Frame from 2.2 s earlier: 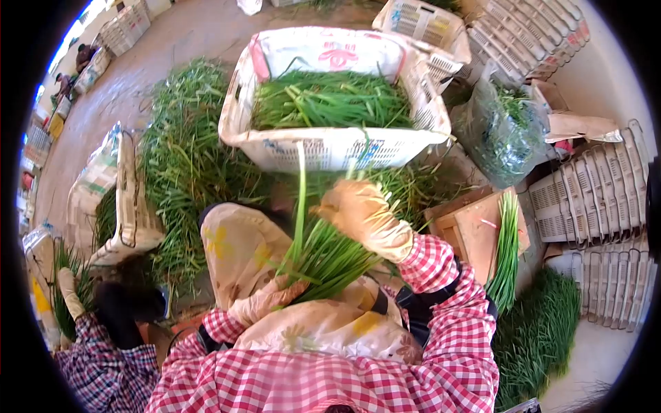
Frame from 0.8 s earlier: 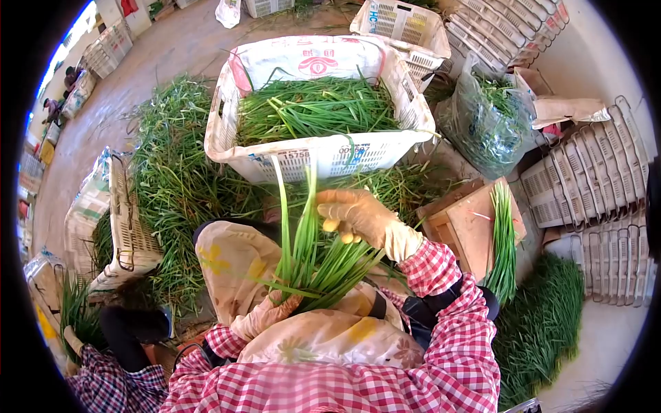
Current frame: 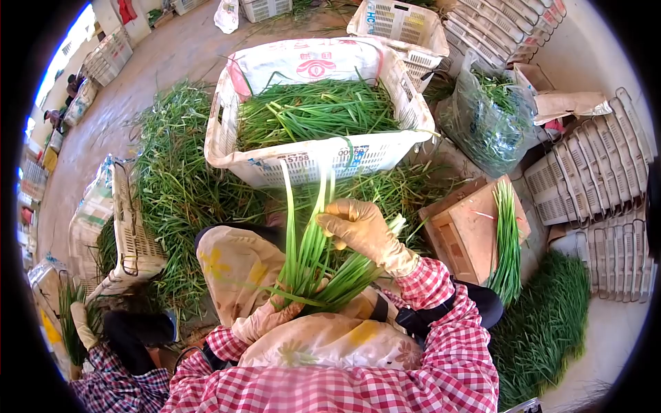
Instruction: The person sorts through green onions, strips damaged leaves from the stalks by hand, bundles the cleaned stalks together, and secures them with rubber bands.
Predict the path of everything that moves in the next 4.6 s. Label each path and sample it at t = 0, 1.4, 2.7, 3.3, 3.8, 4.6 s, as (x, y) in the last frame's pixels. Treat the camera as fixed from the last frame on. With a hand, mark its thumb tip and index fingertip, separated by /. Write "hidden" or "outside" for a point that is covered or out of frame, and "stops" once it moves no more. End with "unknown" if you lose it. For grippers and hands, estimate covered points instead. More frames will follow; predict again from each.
right hand: (320, 221)/(319, 220) (359, 233)/(353, 227) (348, 231)/(347, 223) (377, 215)/(366, 206) (352, 229)/(351, 222) (372, 216)/(374, 214)

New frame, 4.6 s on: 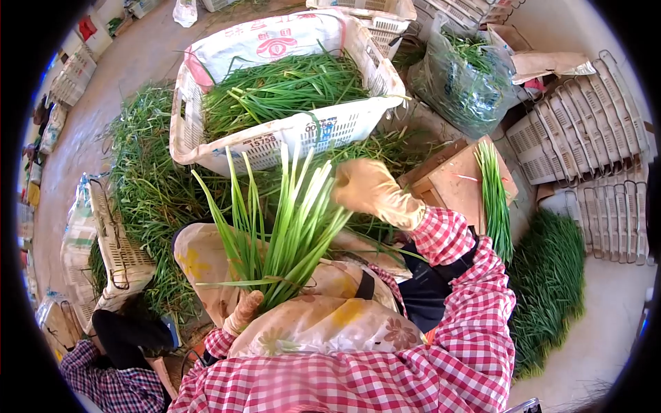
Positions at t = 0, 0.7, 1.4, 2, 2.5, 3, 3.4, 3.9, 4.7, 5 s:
large bunch of green onions: hidden hidden (283, 196) (351, 149) (297, 212) (317, 218) (339, 219) (330, 233) (311, 173) (267, 161)
right hand: (341, 192)/(344, 190) (321, 207)/(331, 162) (278, 243)/(273, 218) (347, 181)/(328, 172) (306, 266)/(287, 233) (382, 161)/(375, 147) (340, 176)/(334, 157) (448, 86)/(440, 76) (347, 161)/(343, 109) (337, 190)/(335, 172)

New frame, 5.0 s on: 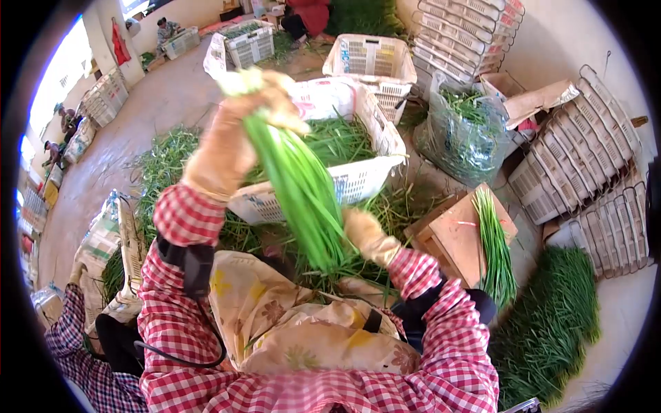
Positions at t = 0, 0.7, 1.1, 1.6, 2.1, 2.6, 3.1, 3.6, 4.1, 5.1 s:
large bunch of green onions: (297, 181) (325, 243) (319, 266) (319, 271) (317, 274) (305, 273) (269, 245) (262, 239) (255, 222) (230, 214)
left hand: (267, 92)/(283, 88) (302, 159)/(322, 150) (291, 204)/(293, 167) (285, 207)/(287, 201) (283, 219)/(297, 207) (257, 211)/(258, 188) (209, 184)/(214, 164) (203, 184)/(207, 164) (176, 166)/(176, 150) (158, 160)/(161, 134)
right hand: (346, 231)/(345, 217) (329, 221)/(316, 221) (323, 239)/(305, 246) (355, 219)/(318, 245) (328, 252)/(321, 265) (315, 258)/(308, 263) (324, 258)/(308, 239) (339, 256)/(335, 251) (386, 238)/(390, 242) (466, 242)/(457, 243)

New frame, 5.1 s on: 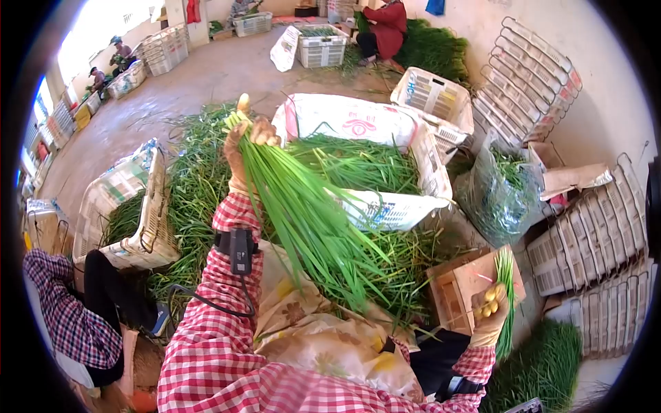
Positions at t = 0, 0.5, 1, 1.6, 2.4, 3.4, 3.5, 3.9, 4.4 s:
large bunch of green onions: (297, 206) (337, 234) (336, 228) (355, 227) (353, 171) (366, 167) (369, 166) (371, 179) (429, 113)
left hand: (241, 126)/(251, 102) (281, 134)/(293, 124) (275, 123)/(287, 114) (300, 116)/(316, 106) (307, 72)/(317, 71) (325, 71)/(331, 78) (326, 71)/(331, 76) (319, 78)/(323, 78) (501, 59)/(509, 58)
right hand: (495, 291)/(487, 290) (391, 252)/(406, 214) (448, 275)/(453, 275) (402, 231)/(397, 231) (393, 279)/(394, 257) (377, 253)/(408, 235) (384, 243)/(408, 236) (366, 305)/(369, 297) (409, 289)/(418, 277)

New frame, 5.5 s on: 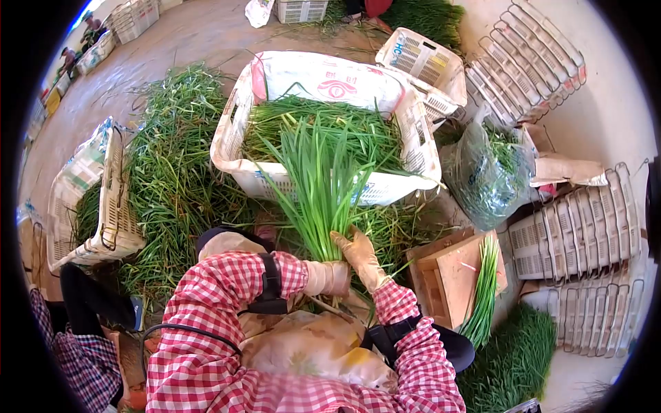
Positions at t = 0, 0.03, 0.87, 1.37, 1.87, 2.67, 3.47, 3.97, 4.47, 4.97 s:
large bunch of green onions: (323, 206) (323, 205) (318, 207) (321, 207) (328, 211) (504, 279) (508, 279) (492, 270) (487, 272) (482, 277)
left hand: (355, 296)/(362, 289) (354, 295)/(360, 289) (340, 262)/(335, 259) (342, 287)/(344, 284) (346, 286)/(345, 284) (555, 309)/(587, 225) (454, 214)/(452, 217) (412, 212)/(409, 217) (413, 201)/(410, 204) (439, 187)/(440, 188)
right hand: (333, 234)/(352, 227) (334, 232)/(352, 226) (327, 210)/(330, 200) (334, 220)/(334, 220) (407, 265)/(410, 266) (422, 279)/(522, 213) (504, 282)/(517, 281) (479, 287)/(503, 276) (479, 291)/(504, 276) (465, 292)/(498, 276)

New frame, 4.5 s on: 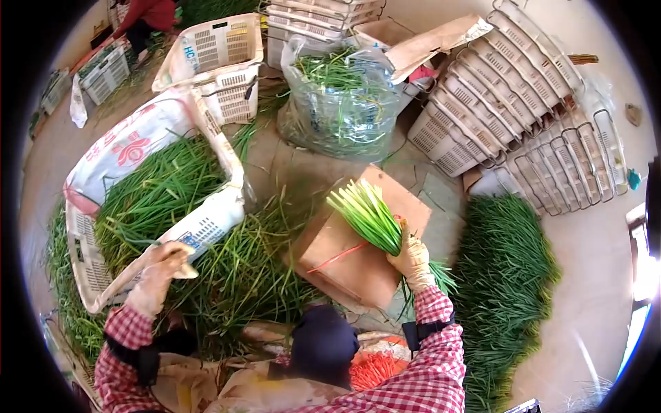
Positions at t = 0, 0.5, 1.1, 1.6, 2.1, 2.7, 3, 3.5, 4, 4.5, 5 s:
large bunch of green onions: (382, 227) (379, 236) (368, 239) (371, 247) (207, 280) hidden hidden hidden hidden hidden hidden
handful of untrimmed green onions: hidden hidden hidden hidden hidden hidden hidden hidden (139, 254) (109, 235) (116, 212)
left hand: (180, 254)/(188, 254) (168, 235)/(177, 230) (335, 198)/(347, 189) (137, 164)/(145, 158) (92, 284)/(72, 271) (91, 284)/(75, 275) (91, 285)/(75, 276) (93, 284)/(75, 274) (92, 284)/(75, 274) (81, 283)/(65, 275) (104, 249)/(109, 254)
right hand: (390, 252)/(408, 217) (370, 266)/(401, 223) (360, 264)/(387, 216) (366, 254)/(386, 219) (118, 183)/(128, 178) (114, 191)/(121, 190) (109, 250)/(119, 233) (147, 270)/(122, 244) (155, 268)/(147, 253) (120, 242)/(118, 234) (125, 215)/(124, 204)

